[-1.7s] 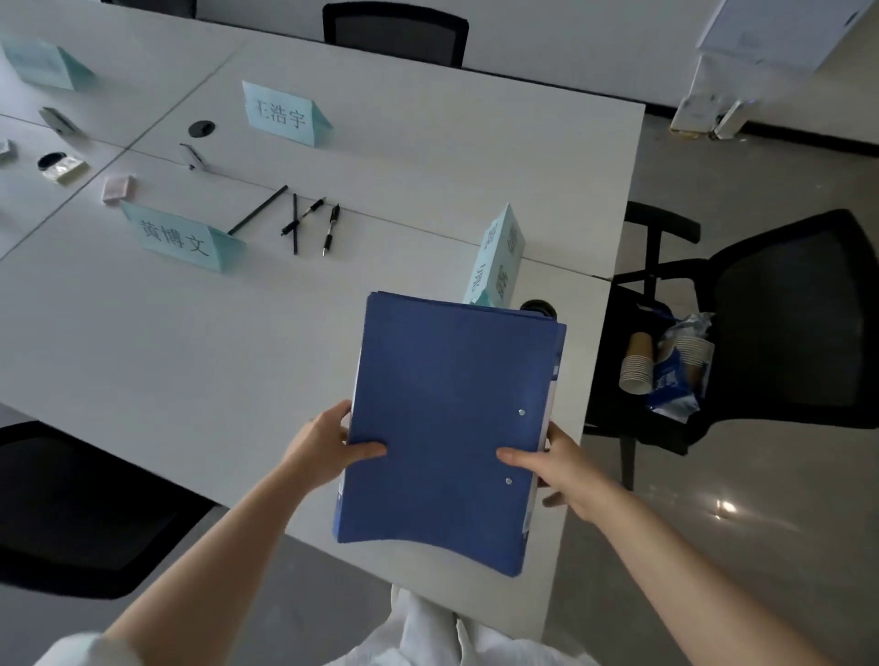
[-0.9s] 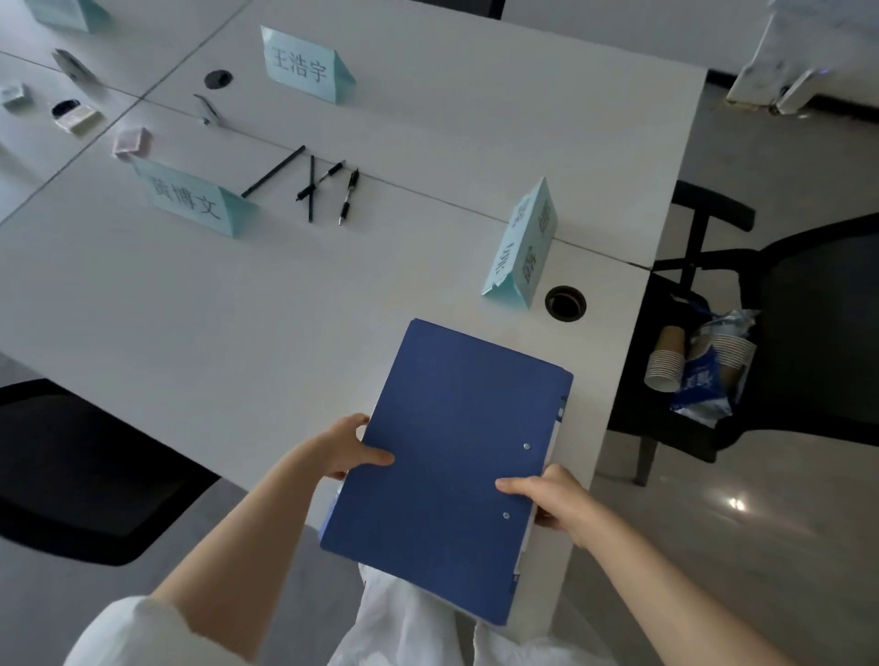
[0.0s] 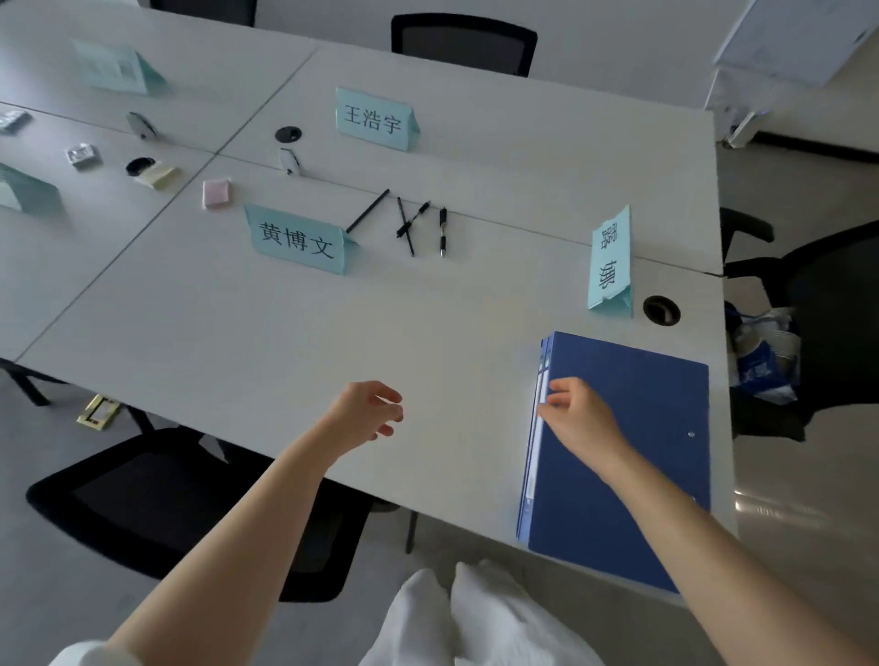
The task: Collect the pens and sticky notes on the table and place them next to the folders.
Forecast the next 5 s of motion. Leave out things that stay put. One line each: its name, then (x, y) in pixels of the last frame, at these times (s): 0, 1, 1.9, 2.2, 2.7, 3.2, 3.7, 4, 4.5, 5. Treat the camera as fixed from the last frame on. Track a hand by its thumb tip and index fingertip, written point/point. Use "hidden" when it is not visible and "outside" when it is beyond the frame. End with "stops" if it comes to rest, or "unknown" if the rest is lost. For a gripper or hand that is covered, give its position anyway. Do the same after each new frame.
black click pen: (413, 220) (423, 205) (364, 200) (370, 200) (336, 191) (84, 410) outside outside outside (12, 210)
black click pen: (442, 231) (442, 231) (412, 206) (406, 218) (385, 237) (166, 401) (30, 405) (19, 322) (70, 255) (76, 222)
dark green pencil: (367, 211) (367, 211) (373, 203) (377, 201) (339, 206) (75, 405) outside outside outside outside
dark green pencil: (405, 227) (405, 227) (406, 243) (406, 244) (383, 256) (200, 402) (83, 402) (71, 333) (117, 268) (121, 248)
left hand: (396, 413)/(401, 405) (408, 211)/(414, 208) (361, 210)/(357, 209) (362, 209)/(361, 210) (343, 200)/(333, 208) (73, 400)/(87, 401) outside outside outside outside
right hand: (542, 403)/(551, 382) (450, 223)/(454, 231) (407, 216)/(414, 220) (407, 230)/(412, 235) (366, 237)/(377, 242) (150, 394)/(144, 404) (17, 400)/(1, 409) (15, 321)/outside (49, 237)/(57, 246) (68, 222)/(57, 224)

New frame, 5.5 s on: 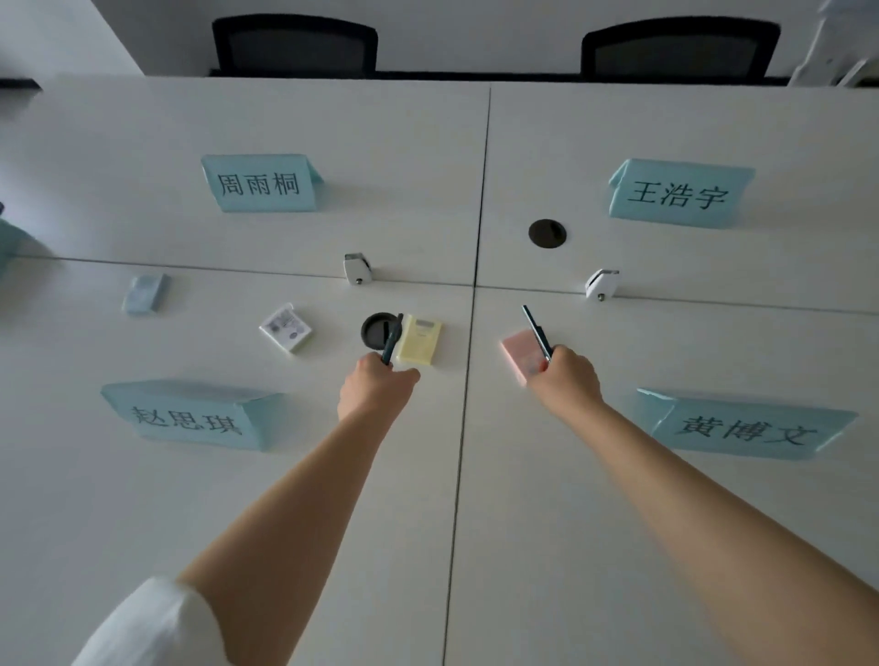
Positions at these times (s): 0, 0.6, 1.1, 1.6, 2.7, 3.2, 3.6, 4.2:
black click pen: (390, 346) (420, 324) (263, 282) (120, 272) (138, 286) (261, 505) outside outside
black click pen: (544, 346) (521, 333) (367, 305) (270, 298) (308, 331) (435, 522) outside outside
dark green pencil: (393, 338) (427, 316) (274, 274) (129, 264) (146, 277) (270, 486) outside outside
dark green pencil: (536, 332) (510, 329) (354, 296) (253, 293) (291, 322) (423, 513) outside outside
pink sticky note pad: (523, 354) (513, 350) (356, 321) (263, 315) (290, 344) (407, 539) outside outside
yellow sticky note pad: (419, 341) (425, 332) (263, 283) (126, 274) (150, 292) (284, 506) outside outside
green sticky note pad with label: (286, 328) (286, 328) (286, 328) (265, 330) (305, 374) (407, 555) outside outside
blue sticky note pad: (144, 293) (144, 293) (144, 293) (155, 280) (180, 297) (316, 488) outside outside
left hand: (409, 376)/(392, 374) (436, 346)/(401, 331) (280, 294)/(248, 294) (137, 285)/(102, 280) (162, 307)/(132, 309) (301, 527)/(269, 525) outside outside
right hand: (540, 368)/(547, 367) (508, 365)/(539, 343) (342, 331)/(382, 320) (260, 328)/(288, 304) (284, 366)/(320, 346) (384, 565)/(424, 530) outside outside

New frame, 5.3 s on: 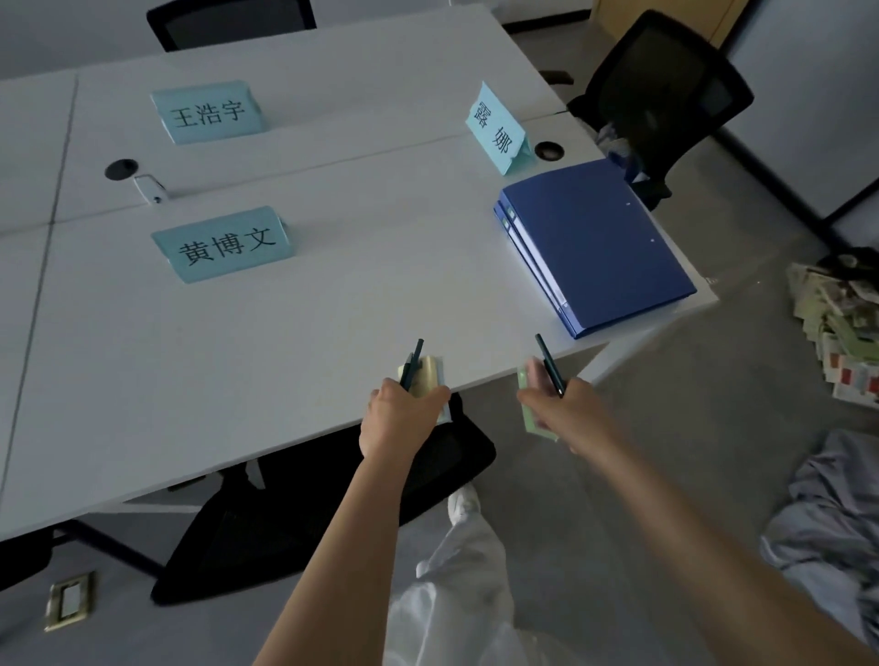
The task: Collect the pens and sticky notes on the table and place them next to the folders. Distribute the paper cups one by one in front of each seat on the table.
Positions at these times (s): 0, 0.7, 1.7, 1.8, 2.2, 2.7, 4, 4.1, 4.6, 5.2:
black click pen: (407, 376) (431, 313) (434, 303) (449, 306) (501, 292) (523, 293) stops
black click pen: (554, 378) (504, 287) (518, 278) (523, 277) (530, 285) (531, 281) (535, 300) stops
dark green pencil: (413, 363) (435, 305) (442, 296) (456, 301) (509, 295) stops
dark green pencil: (549, 364) (498, 279) (515, 268) (522, 268) (538, 284) (520, 295) stops
pink sticky note pad: (538, 379) (494, 286) stops
yellow sticky note pad: (423, 376) (442, 303) (453, 307) stops
green sticky note pad with label: (534, 412) (492, 303) hidden hidden hidden hidden hidden hidden hidden hidden
left hand: (443, 389)/(408, 396) (459, 310)/(426, 316) (453, 295)/(452, 303) (467, 293)/(470, 297) (511, 277)/(516, 272) (518, 280)/(527, 270) (726, 231)/(713, 230) (735, 220)/(724, 221) (674, 159)/(661, 161) (600, 147)/(585, 155)
right hand: (519, 391)/(538, 405) (485, 296)/(507, 292) (517, 276)/(520, 282) (523, 273)/(523, 279) (543, 264)/(530, 266) (558, 258)/(545, 263) (767, 205)/(754, 204) (766, 194)/(752, 194) (692, 144)/(681, 146) (626, 166)/(619, 177)

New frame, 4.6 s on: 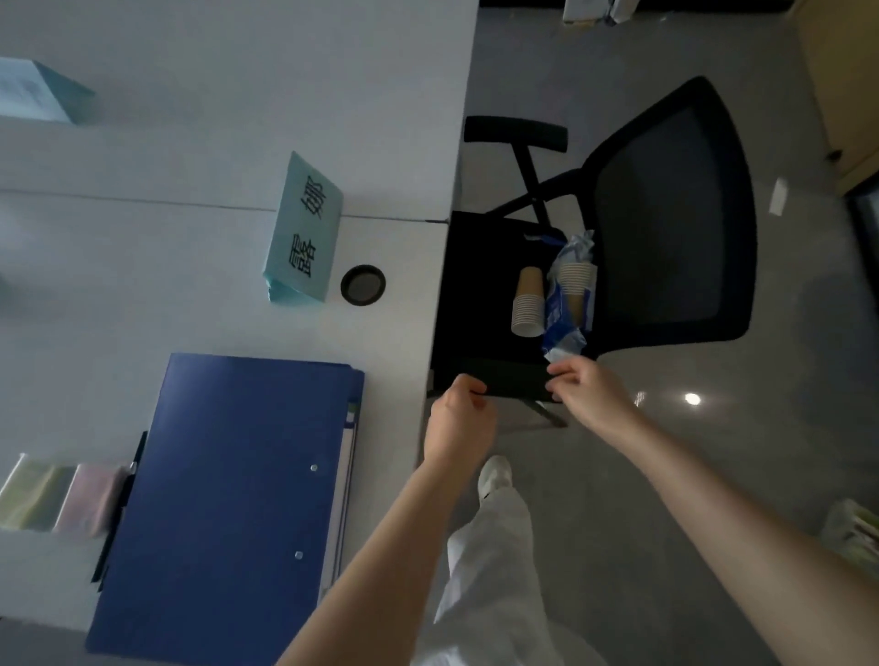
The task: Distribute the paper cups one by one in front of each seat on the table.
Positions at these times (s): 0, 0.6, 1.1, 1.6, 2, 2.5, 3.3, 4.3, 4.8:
stack of brown paper cups: (529, 302) (529, 302) (528, 304) (525, 288) (517, 233) (497, 286) (380, 312) (338, 449) outside
brown paper cup: hidden hidden hidden hidden hidden hidden (404, 179) (400, 224) (400, 224)
left hand: (483, 401)/(483, 385) (522, 274)/(509, 273) (535, 286)/(518, 268) (525, 265)/(504, 253) (503, 209)/(474, 189) (530, 313)/(487, 221) (420, 317)/(329, 260) (386, 428)/(248, 444) outside
right hand: (550, 379)/(545, 368) (543, 317)/(534, 326) (533, 317)/(520, 321) (539, 312)/(530, 311) (562, 263)/(555, 252) (536, 222)/(518, 224) (419, 149)/(419, 151) (291, 380)/(266, 390) outside

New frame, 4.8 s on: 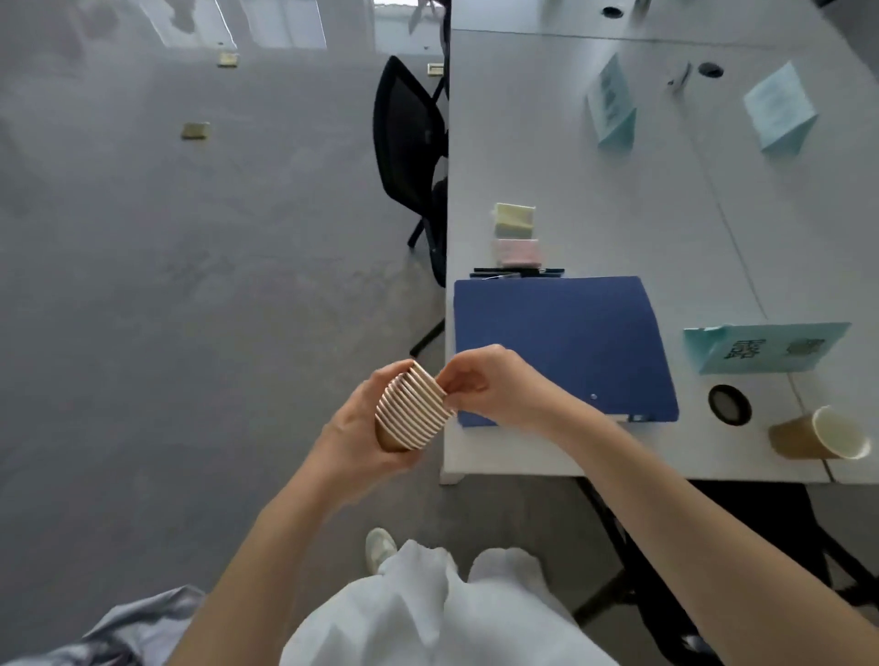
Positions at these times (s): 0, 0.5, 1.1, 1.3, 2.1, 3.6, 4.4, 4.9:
stack of brown paper cups: (407, 415) (263, 331) (261, 146) (272, 110) (362, 4) outside outside outside
brown paper cup: hidden (247, 268) (297, 60) (313, 37) (461, 28) outside hidden hidden
left hand: (421, 457)/(413, 365) (279, 363)/(273, 281) (281, 164)/(266, 101) (288, 124)/(279, 70) (369, 18)/outside outside outside outside
right hand: (445, 401)/(436, 391) (298, 306)/(297, 294) (349, 109)/(351, 100) (358, 86)/(362, 79) (480, 65)/(479, 68) outside outside outside

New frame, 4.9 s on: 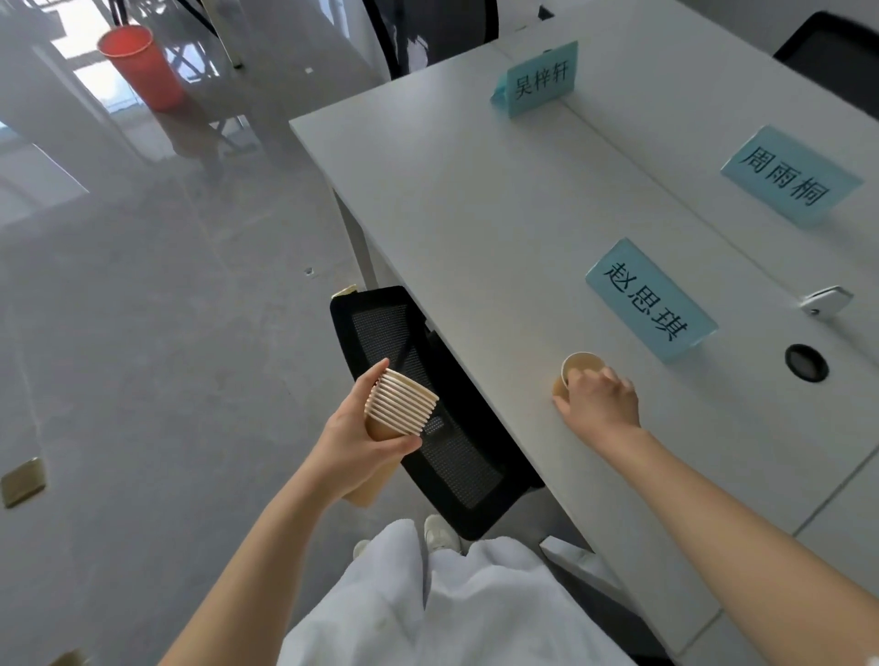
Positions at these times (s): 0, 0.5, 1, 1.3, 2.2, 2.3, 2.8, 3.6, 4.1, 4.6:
stack of brown paper cups: (393, 422) (276, 355) (134, 258) (141, 184) outside outside outside outside outside outside
brown paper cup: hidden hidden hidden hidden (198, 23) (204, 10) (330, 7) (470, 55) stops
left hand: (417, 438)/(392, 359) (301, 374)/(278, 301) (147, 286)/(143, 225) (148, 207)/(151, 159) (141, 13)/outside (150, 3)/outside outside outside outside outside
right hand: (560, 390)/(577, 386) (320, 312)/(321, 308) (166, 252)/(164, 244) (166, 180)/(165, 176) outside outside outside (449, 25)/(453, 32) outside outside

